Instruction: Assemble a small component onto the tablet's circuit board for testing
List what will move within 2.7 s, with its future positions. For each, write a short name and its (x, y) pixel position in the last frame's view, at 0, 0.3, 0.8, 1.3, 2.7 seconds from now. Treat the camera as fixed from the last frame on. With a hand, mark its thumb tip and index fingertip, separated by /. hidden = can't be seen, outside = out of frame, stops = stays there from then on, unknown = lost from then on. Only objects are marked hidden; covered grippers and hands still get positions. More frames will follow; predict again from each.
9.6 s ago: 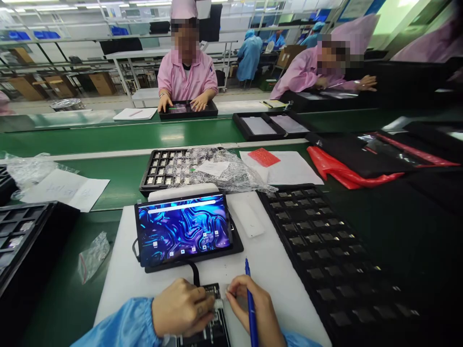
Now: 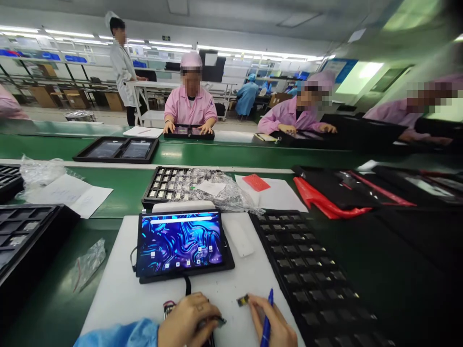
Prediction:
blue pen-shaped tool: hidden (270, 335) outside (269, 340) (278, 318)
left hand: (208, 320)/(220, 322) (209, 327)/(220, 333) outside/(240, 329) outside outside

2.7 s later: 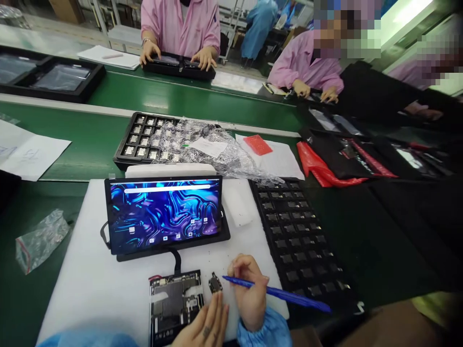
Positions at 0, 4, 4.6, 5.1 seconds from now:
blue pen-shaped tool: (276, 293) (271, 187) (271, 266) (264, 267)
small dark circuit board: hidden hidden (256, 244) (234, 254)
right hand: (265, 278)/(234, 275) (271, 183)/(274, 181) (258, 245)/(274, 251) unknown

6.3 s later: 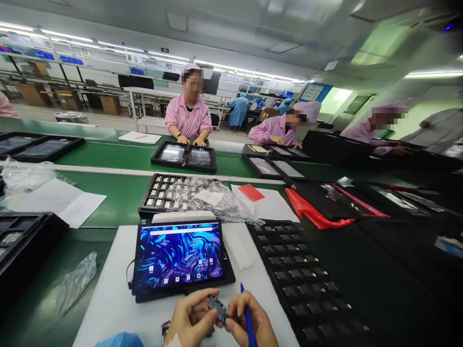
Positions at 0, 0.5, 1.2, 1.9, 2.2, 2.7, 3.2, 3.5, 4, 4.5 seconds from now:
blue pen-shaped tool: (248, 317) (250, 324) (254, 332) (248, 330) (258, 333) (257, 332) (257, 338) (255, 336) (258, 340) (267, 339)
small dark circuit board: (217, 308) (220, 319) (220, 318) (222, 321) (219, 315) (224, 334) (223, 330) (220, 322) (220, 323) (215, 313)
black SIM card tray with yellow card: (227, 316) (229, 321) (229, 323) (233, 326) (228, 322) hidden hidden hidden (229, 325) (231, 322)
left hand: (219, 310)/(219, 294) (223, 321)/(222, 309) (225, 321)/(222, 310) (228, 326)/(225, 317) (224, 319)/(221, 312) (228, 341)/(224, 337) (229, 338)/(224, 334) (228, 327)/(224, 324) (225, 326)/(222, 323) (221, 314)/(219, 313)
right hand: (229, 321)/(237, 317) (227, 325)/(240, 324) (231, 328)/(243, 328) (224, 334)/(235, 321) (233, 326)/(244, 325) outside/(239, 324) (231, 345)/(234, 332) (223, 332)/(233, 324) (231, 331)/(241, 329) (237, 324)/(248, 325)

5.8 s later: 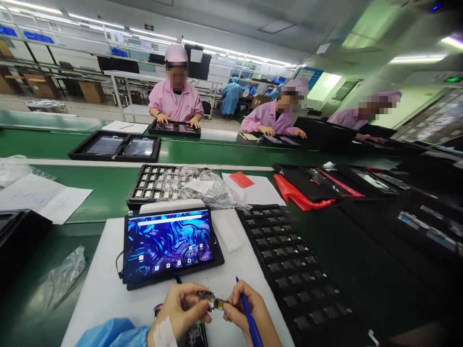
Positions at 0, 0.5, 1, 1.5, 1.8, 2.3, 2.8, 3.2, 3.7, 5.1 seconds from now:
blue pen-shaped tool: (248, 313) (244, 313) (238, 315) (239, 316) (242, 319) (243, 320) (239, 322) (238, 320) (245, 320) (229, 321)
left hand: (211, 301)/(211, 299) (212, 299)/(212, 296) (213, 299)/(211, 296) (213, 301)/(211, 299) (214, 303)/(211, 300) (211, 303)/(209, 302) (212, 303)/(210, 301) (211, 302)/(207, 303) (213, 304)/(206, 304) (191, 331)/(187, 321)
right hand: (220, 306)/(235, 305) (219, 306)/(232, 304) (216, 299)/(223, 301) (218, 301)/(230, 305) (219, 298)/(233, 305) (221, 301)/(233, 308) (217, 302)/(231, 310) (214, 305)/(224, 305) (220, 305)/(230, 307) (214, 310)/(219, 312)

